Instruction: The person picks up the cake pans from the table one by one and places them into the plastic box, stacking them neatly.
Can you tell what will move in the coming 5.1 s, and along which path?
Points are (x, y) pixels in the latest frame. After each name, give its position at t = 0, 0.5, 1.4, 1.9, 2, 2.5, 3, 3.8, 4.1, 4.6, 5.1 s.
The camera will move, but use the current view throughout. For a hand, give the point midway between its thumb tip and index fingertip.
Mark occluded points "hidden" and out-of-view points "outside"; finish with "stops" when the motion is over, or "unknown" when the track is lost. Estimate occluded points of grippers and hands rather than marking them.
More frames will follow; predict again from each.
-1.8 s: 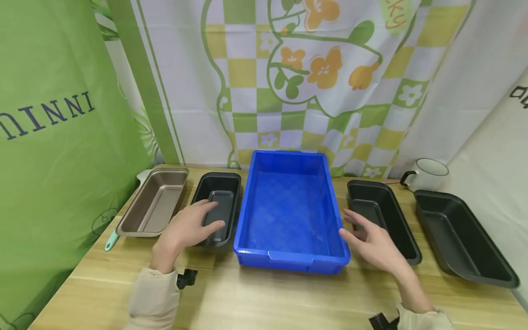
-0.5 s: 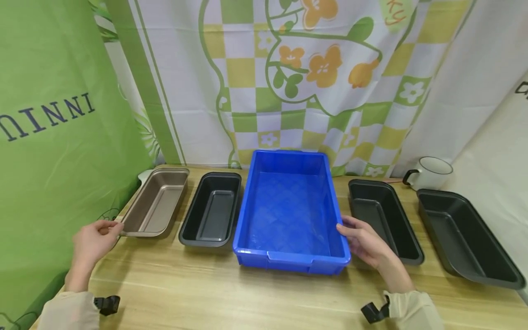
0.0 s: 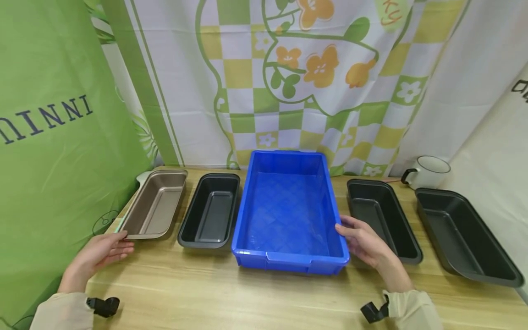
gold loaf pan: (153, 204) (156, 203) (169, 172) (213, 158) (224, 159) (270, 172) (283, 191) (291, 201) (293, 203) stops
left hand: (137, 235) (136, 232) (156, 209) (197, 194) (206, 193) (249, 196) (269, 204) (275, 224) (274, 231) (275, 224) (261, 196)

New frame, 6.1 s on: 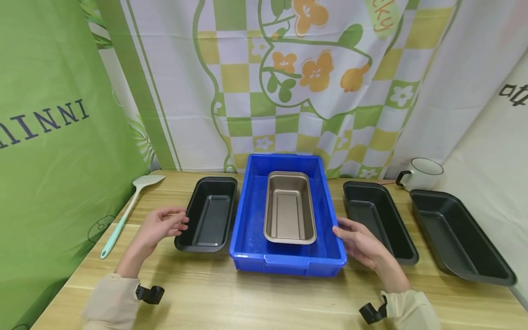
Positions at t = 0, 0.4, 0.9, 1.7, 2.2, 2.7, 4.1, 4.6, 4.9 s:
black loaf pan: (208, 214) (208, 214) (208, 214) (208, 214) (207, 214) (200, 203) (247, 168) (277, 185) (289, 199)
left hand: (190, 211) (179, 221) (184, 238) (191, 245) (190, 246) (191, 237) (234, 201) (262, 209) (272, 216)

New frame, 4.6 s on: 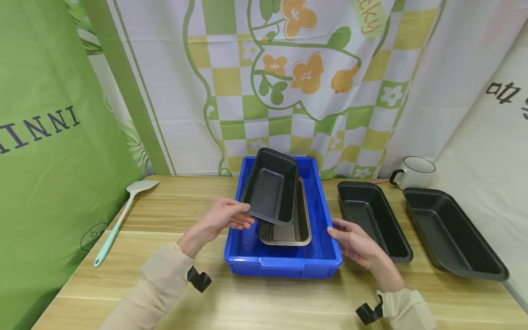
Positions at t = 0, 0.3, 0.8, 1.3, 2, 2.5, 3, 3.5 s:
black loaf pan: (271, 187) (283, 200) (283, 202) (285, 207) stops
left hand: (256, 211) (266, 218) (262, 225) (266, 232) (247, 209) (232, 213) (240, 216) (240, 217)

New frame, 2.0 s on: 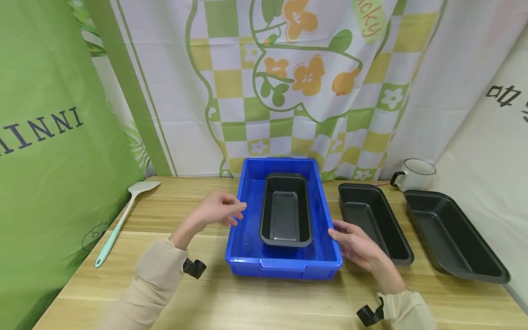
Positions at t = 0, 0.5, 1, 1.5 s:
left hand: (248, 210) (233, 214) (241, 217) (241, 218)

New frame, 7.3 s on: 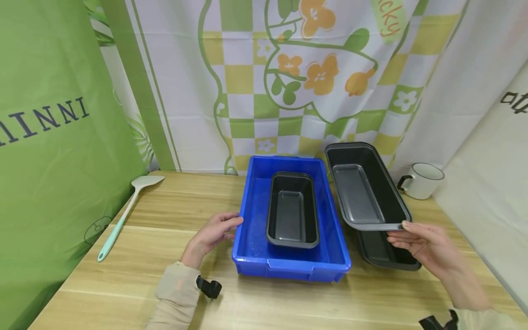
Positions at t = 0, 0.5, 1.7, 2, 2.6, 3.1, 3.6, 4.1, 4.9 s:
black loaf pan: (365, 186) (325, 186) (296, 200) (293, 202) (291, 208) stops
right hand: (401, 226) (359, 220) (316, 229) (315, 233) (323, 217) (342, 215) (387, 225) (423, 238) (419, 262)

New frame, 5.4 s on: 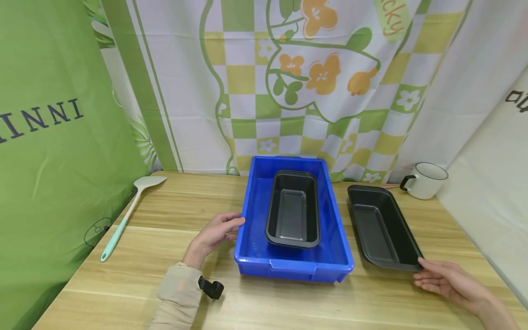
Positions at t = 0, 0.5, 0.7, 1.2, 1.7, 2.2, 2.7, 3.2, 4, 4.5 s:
black loaf pan: (384, 227) (384, 228) (382, 226) (377, 224) (381, 216) (378, 195) (362, 181) (320, 184) (297, 202) hidden
right hand: (420, 264) (418, 264) (415, 262) (410, 257) (412, 252) (402, 235) (384, 225) (348, 223) (317, 230) unknown

